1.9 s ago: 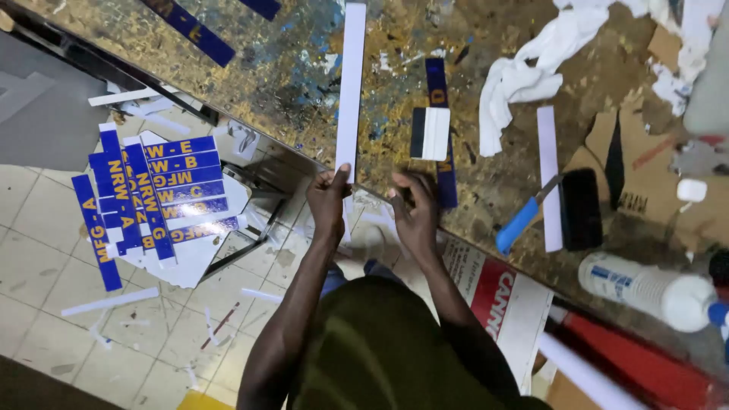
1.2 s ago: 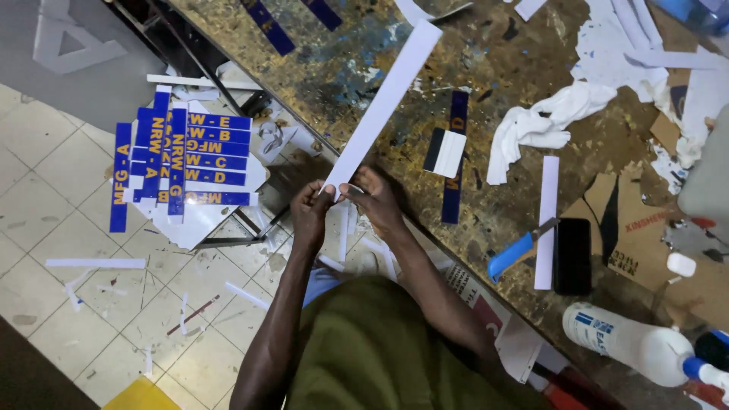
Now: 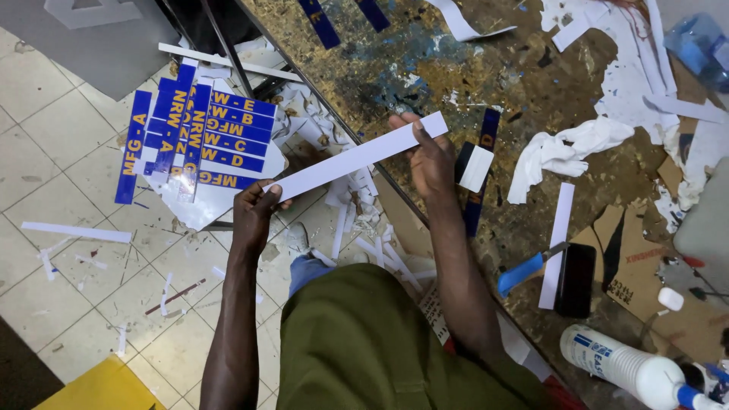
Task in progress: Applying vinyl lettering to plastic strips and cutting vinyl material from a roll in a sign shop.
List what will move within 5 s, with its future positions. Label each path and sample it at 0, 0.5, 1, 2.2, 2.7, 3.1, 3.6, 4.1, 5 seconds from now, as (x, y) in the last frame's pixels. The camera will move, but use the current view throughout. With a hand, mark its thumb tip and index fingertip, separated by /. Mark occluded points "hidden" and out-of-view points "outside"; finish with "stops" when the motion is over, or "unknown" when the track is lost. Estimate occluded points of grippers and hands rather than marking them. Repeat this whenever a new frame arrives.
blue MFG - C sign strip with white back: (355, 158) (357, 176) (300, 164) (238, 182) (228, 163) (228, 157) stops
left hand: (279, 186)/(283, 186) (283, 208)/(283, 202) (221, 197)/(216, 192) (181, 211)/(169, 206) (209, 219)/(196, 216) (279, 176)/(262, 151) (400, 185)/(409, 159) (503, 288)/(521, 235) (450, 183)/(450, 162)
right hand: (415, 123)/(404, 112) (434, 137)/(412, 127) (376, 122)/(364, 101) (270, 140)/(272, 134) (261, 116)/(271, 97) (305, 164)/(282, 168) (467, 230)/(416, 196) (510, 233)/(516, 201) (453, 176)/(474, 166)

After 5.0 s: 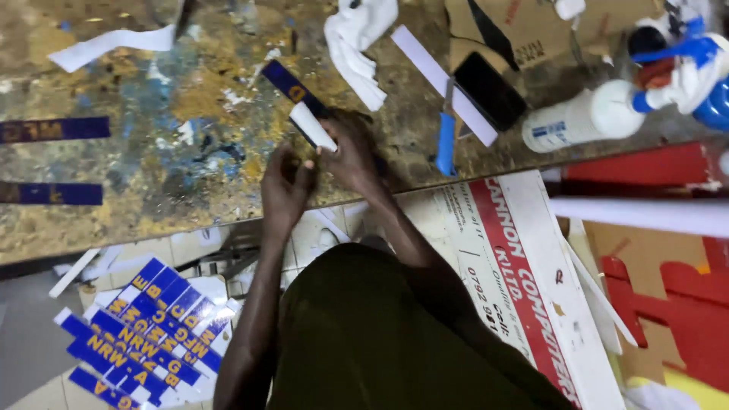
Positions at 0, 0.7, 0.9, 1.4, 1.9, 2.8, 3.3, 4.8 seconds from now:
white squeegee with black felt edge: (312, 126) (394, 126) stops
white vinyl strip: (444, 85) (444, 85) (438, 79) (432, 83) outside (288, 173) (311, 220) (357, 189)
left hand: (312, 164)/(293, 146) (414, 148)/(409, 136) (444, 139)/(438, 125) (468, 132)/(459, 105) (458, 136)/(459, 119) (250, 130)/(272, 132) (309, 182)/(315, 175) (381, 185)/(384, 196)
right hand: (312, 145)/(314, 116) (465, 128)/(476, 115) (476, 136)/(487, 112) (493, 121)/(488, 111) (532, 56)/(528, 35) (364, 215)/(355, 202) (326, 170)/(320, 170) (394, 182)/(380, 184)

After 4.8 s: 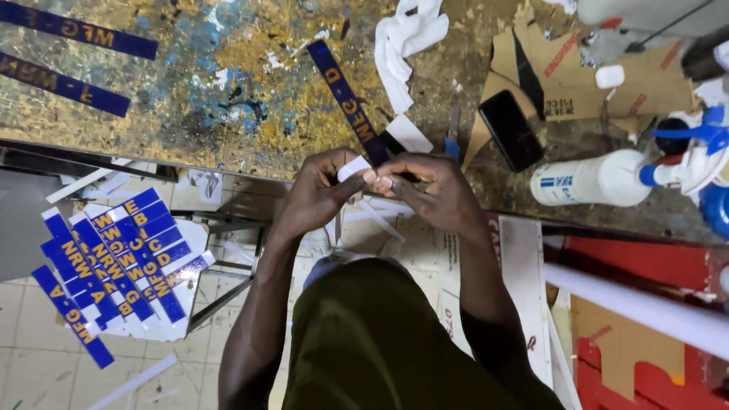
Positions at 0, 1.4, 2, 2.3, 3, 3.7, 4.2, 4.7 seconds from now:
white vinyl strip: (353, 171) (363, 182) (341, 172) (271, 161) (246, 196) (306, 318) (516, 265) (510, 223)
white backing paper strip: hidden hidden hidden (352, 152) (412, 160) (482, 223) (448, 258) (448, 258)
white spray bottle with blue trigger: (600, 180) (600, 180) (600, 180) (600, 180) (600, 180) (600, 180) (603, 187) (583, 300)
left hand: (374, 171)/(374, 183) (366, 180)/(367, 173) (332, 167)/(335, 170) (230, 173)/(238, 177) (165, 221)/(171, 225) (288, 337)/(293, 340) (497, 263)/(495, 268) (485, 203)/(486, 205)
right hand: (388, 173)/(374, 171) (371, 172)/(366, 174) (354, 168)/(352, 167) (379, 155)/(376, 156) (483, 158)/(484, 163) (533, 216)/(530, 218) (631, 177)/(711, 148) (609, 312)/(583, 258)

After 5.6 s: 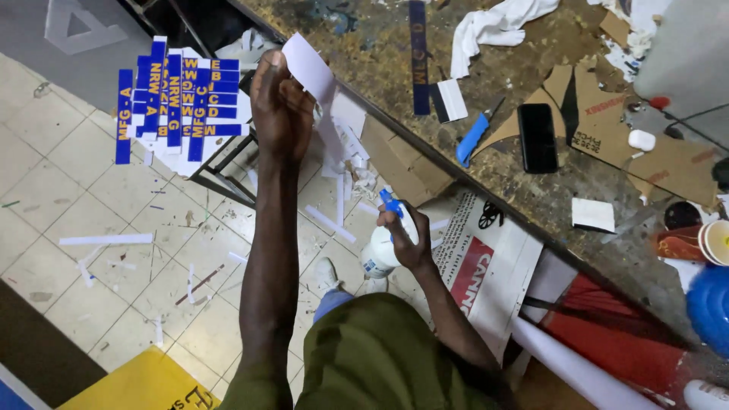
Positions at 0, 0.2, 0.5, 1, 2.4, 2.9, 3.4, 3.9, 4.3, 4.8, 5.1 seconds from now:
white vinyl strip: (317, 82) (287, 64) (255, 56) (287, 75) (296, 29) (295, 19) (325, 32) (328, 42) (310, 42) (287, 25) (287, 30)
white spray bottle with blue trigger: (387, 245) (374, 249) (340, 229) (351, 191) (425, 147) (483, 119) (513, 61) stops
left hand: (279, 57)/(289, 61) (254, 53)/(262, 52) (216, 38)/(221, 44) (266, 50)/(271, 57) (269, 5)/(265, 16) outside/(262, 6) (296, 4)/(294, 16) (299, 19)/(297, 32) (281, 15)/(282, 27) (264, 2)/(266, 13) (257, 2)/(260, 12)
right hand: (389, 212)/(380, 219) (366, 207)/(362, 219) (341, 187)/(333, 195) (370, 158)/(357, 149) (466, 99)/(441, 107) (560, 90)/(561, 93) (527, 26)/(570, 17) (408, 108)/(430, 87) (414, 112)/(430, 86) (430, 106)/(434, 83) (445, 99)/(452, 84)

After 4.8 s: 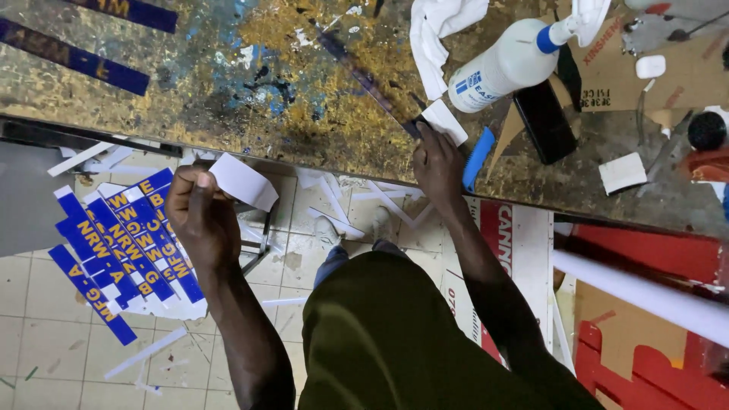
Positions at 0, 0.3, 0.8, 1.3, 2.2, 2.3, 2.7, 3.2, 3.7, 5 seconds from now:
blue MFG - D lettered strip: (367, 82) (382, 87) (370, 87) (343, 120) (354, 90) (392, 98) (412, 90) (425, 79) (417, 84) (390, 125)
white vinyl strip: (244, 182) (248, 188) (255, 196) (234, 213) (222, 216) (224, 216) (226, 216) (224, 221) (225, 221) (240, 220)
left hand: (204, 177)/(212, 183) (199, 186)/(206, 189) (205, 198)/(212, 202) (182, 222)/(191, 227) (177, 226)/(184, 228) (177, 226)/(183, 228) (184, 222)/(193, 227) (187, 230)/(197, 233) (188, 231)/(198, 233) (201, 226)/(207, 227)
right hand: (423, 145)/(420, 121) (437, 130)/(438, 109) (442, 121)/(440, 106) (422, 115)/(417, 105) (372, 166)/(367, 139) (361, 174)/(363, 143) (349, 161)/(359, 137) (345, 165)/(354, 130) (354, 162)/(358, 132) (334, 154)/(339, 157)

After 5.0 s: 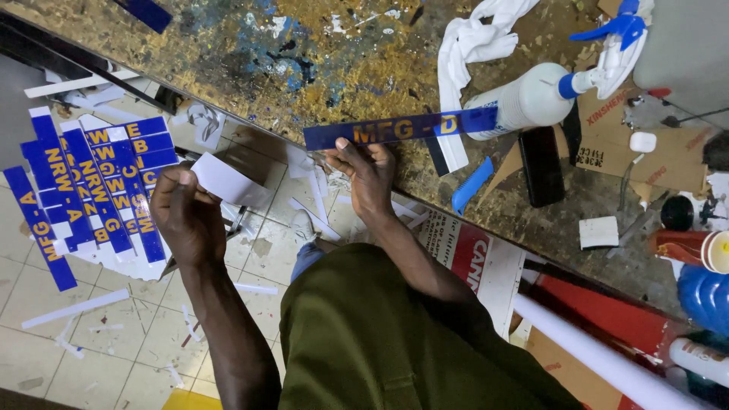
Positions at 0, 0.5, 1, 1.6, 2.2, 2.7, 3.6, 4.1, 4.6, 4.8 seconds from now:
blue MFG - D lettered strip: (401, 128) (399, 138) (395, 139) (342, 101) (321, 142) (310, 146) (348, 97) (345, 102) (343, 137) (349, 136)
right hand: (340, 142)/(344, 146) (341, 142)/(343, 136) (339, 144)/(336, 145) (345, 174)/(334, 162) (370, 172)/(364, 163) (371, 163)/(362, 166) (379, 153)/(392, 107) (403, 142)/(407, 120) (440, 125)/(414, 122) (459, 126)/(418, 120)

